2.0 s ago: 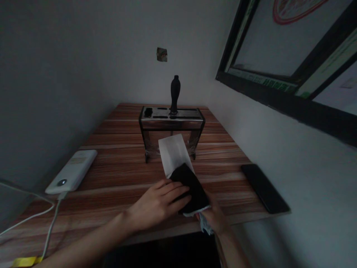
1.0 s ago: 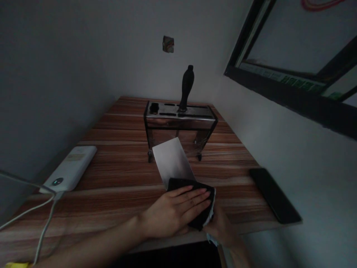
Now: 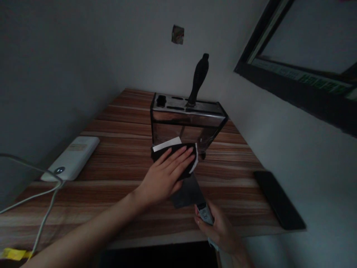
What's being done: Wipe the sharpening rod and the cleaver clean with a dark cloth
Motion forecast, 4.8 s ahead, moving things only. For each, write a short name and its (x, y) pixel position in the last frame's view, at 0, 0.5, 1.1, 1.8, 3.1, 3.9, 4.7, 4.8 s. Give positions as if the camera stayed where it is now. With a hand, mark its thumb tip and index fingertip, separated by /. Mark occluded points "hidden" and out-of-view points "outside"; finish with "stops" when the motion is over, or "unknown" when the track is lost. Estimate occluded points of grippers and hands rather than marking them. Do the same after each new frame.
steel cleaver with pale handle: (187, 189) (180, 180) (191, 194) (190, 166) (179, 177) (181, 165) (186, 165) (184, 163)
dark cloth with white edge: (176, 160) (165, 146) (181, 169) (199, 199) (165, 144) (197, 197) (198, 197) (195, 193)
left hand: (181, 176)/(194, 158) (170, 158)/(179, 140) (182, 186)/(197, 168) (197, 223)/(216, 203) (166, 154)/(173, 135) (198, 223)/(215, 203) (197, 220)/(217, 202) (194, 214)/(213, 196)
right hand: (196, 218)/(196, 215) (196, 220)/(195, 216) (197, 217)/(197, 212) (203, 218)/(202, 195) (195, 220)/(196, 219) (200, 221)/(196, 203) (201, 218)/(198, 196) (200, 216)/(196, 202)

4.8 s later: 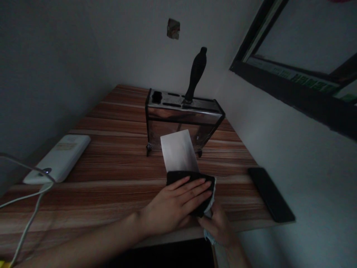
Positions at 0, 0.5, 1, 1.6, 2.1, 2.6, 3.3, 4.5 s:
steel cleaver with pale handle: (181, 161) (185, 186) (178, 178) (189, 189) (185, 163) (184, 161) (183, 181) (178, 161)
dark cloth with white edge: (192, 191) (174, 159) (164, 145) (179, 167) (196, 196) (193, 192) (172, 153) (191, 191)
left hand: (191, 212)/(210, 194) (176, 175)/(192, 158) (168, 158)/(180, 140) (180, 182)/(195, 166) (194, 218)/(213, 205) (190, 211)/(211, 197) (175, 167)/(189, 152) (190, 209)/(209, 196)
right hand: (197, 214)/(193, 200) (193, 215)/(192, 211) (192, 217)/(191, 214) (193, 211)/(193, 208) (200, 215)/(199, 192) (197, 212)/(195, 198) (192, 214)/(192, 210) (194, 215)/(190, 201)

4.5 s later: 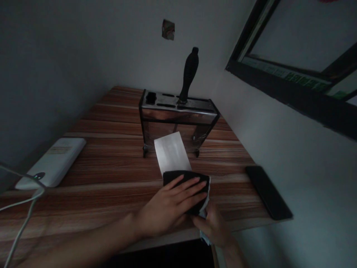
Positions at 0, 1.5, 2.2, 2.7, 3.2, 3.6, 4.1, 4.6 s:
steel cleaver with pale handle: (175, 162) (177, 181) (177, 179) (180, 150) (186, 163) (186, 164) (180, 160) (185, 190)
dark cloth with white edge: (188, 191) (165, 151) (162, 146) (181, 176) (192, 197) (193, 197) (188, 190) (173, 166)
left hand: (187, 210)/(205, 196) (169, 164)/(183, 150) (165, 160)/(177, 145) (181, 193)/(199, 179) (192, 220)/(210, 205) (193, 221)/(210, 205) (188, 209)/(206, 194) (173, 181)/(191, 166)
right hand: (192, 216)/(188, 201) (189, 216)/(189, 212) (190, 217)/(190, 214) (193, 210)/(194, 206) (196, 213)/(198, 191) (197, 215)/(198, 193) (194, 212)/(192, 199) (191, 215)/(191, 211)

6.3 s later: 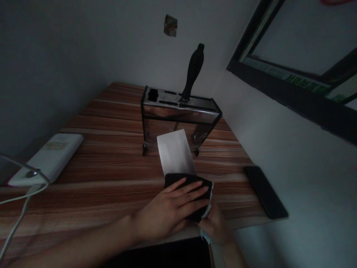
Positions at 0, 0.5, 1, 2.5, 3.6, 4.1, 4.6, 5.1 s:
steel cleaver with pale handle: (178, 163) (180, 164) (176, 163) (174, 179) (183, 163) (182, 162) (170, 156) (176, 182)
dark cloth with white edge: (190, 195) (192, 198) (190, 194) (159, 146) (192, 198) (193, 197) (186, 185) (165, 152)
left hand: (186, 214)/(207, 201) (189, 220)/(209, 207) (188, 215)/(207, 202) (163, 159)/(176, 144) (192, 219)/(210, 206) (191, 220)/(210, 205) (186, 203)/(203, 189) (168, 165)/(183, 152)
right hand: (194, 215)/(192, 198) (196, 219)/(195, 196) (193, 217)/(192, 200) (190, 219)/(189, 214) (195, 216)/(194, 196) (195, 217)/(195, 195) (191, 213)/(189, 204) (190, 217)/(188, 214)

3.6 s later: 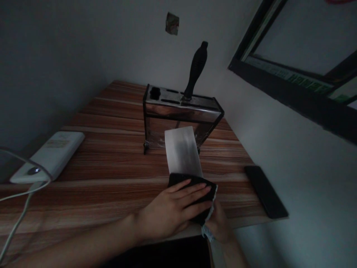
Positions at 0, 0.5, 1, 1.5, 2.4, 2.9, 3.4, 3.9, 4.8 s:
steel cleaver with pale handle: (184, 162) (183, 161) (171, 155) (176, 181) (179, 182) (181, 158) (183, 160) (171, 147) (172, 176)
dark cloth with white edge: (194, 197) (194, 196) (187, 184) (166, 151) (168, 153) (190, 189) (193, 193) (182, 173) (176, 165)
left hand: (193, 218)/(211, 205) (192, 218)/(211, 204) (187, 202)/(205, 188) (169, 164)/(184, 151) (171, 168)/(186, 154) (188, 208)/(207, 196) (191, 215)/(209, 202) (180, 188)/(199, 176) unknown
right hand: (195, 215)/(194, 195) (195, 215)/(195, 194) (192, 211)/(190, 202) (191, 216)/(189, 213) (190, 215)/(189, 210) (195, 211)/(194, 197) (195, 212)/(197, 189) (191, 211)/(191, 206) (191, 217)/(190, 213)

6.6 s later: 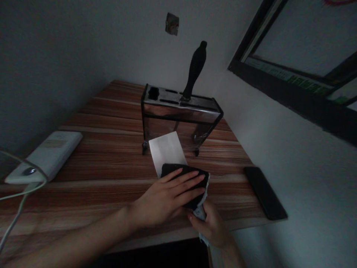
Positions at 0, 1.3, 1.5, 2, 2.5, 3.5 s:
steel cleaver with pale handle: (169, 156) (175, 181) (175, 180) (179, 188) (177, 162) (170, 150)
dark cloth with white edge: (186, 185) (166, 153) (165, 151) (170, 161) (192, 196) (183, 177)
left hand: (186, 204)/(203, 191) (168, 166)/(183, 153) (167, 164)/(181, 151) (171, 175)/(188, 163) (189, 218)/(208, 206) (176, 192)/(198, 183)
right hand: (189, 214)/(187, 206) (189, 217)/(187, 213) (189, 217)/(188, 213) (189, 215)/(187, 211) (192, 217)/(194, 191) (189, 214)/(189, 208)

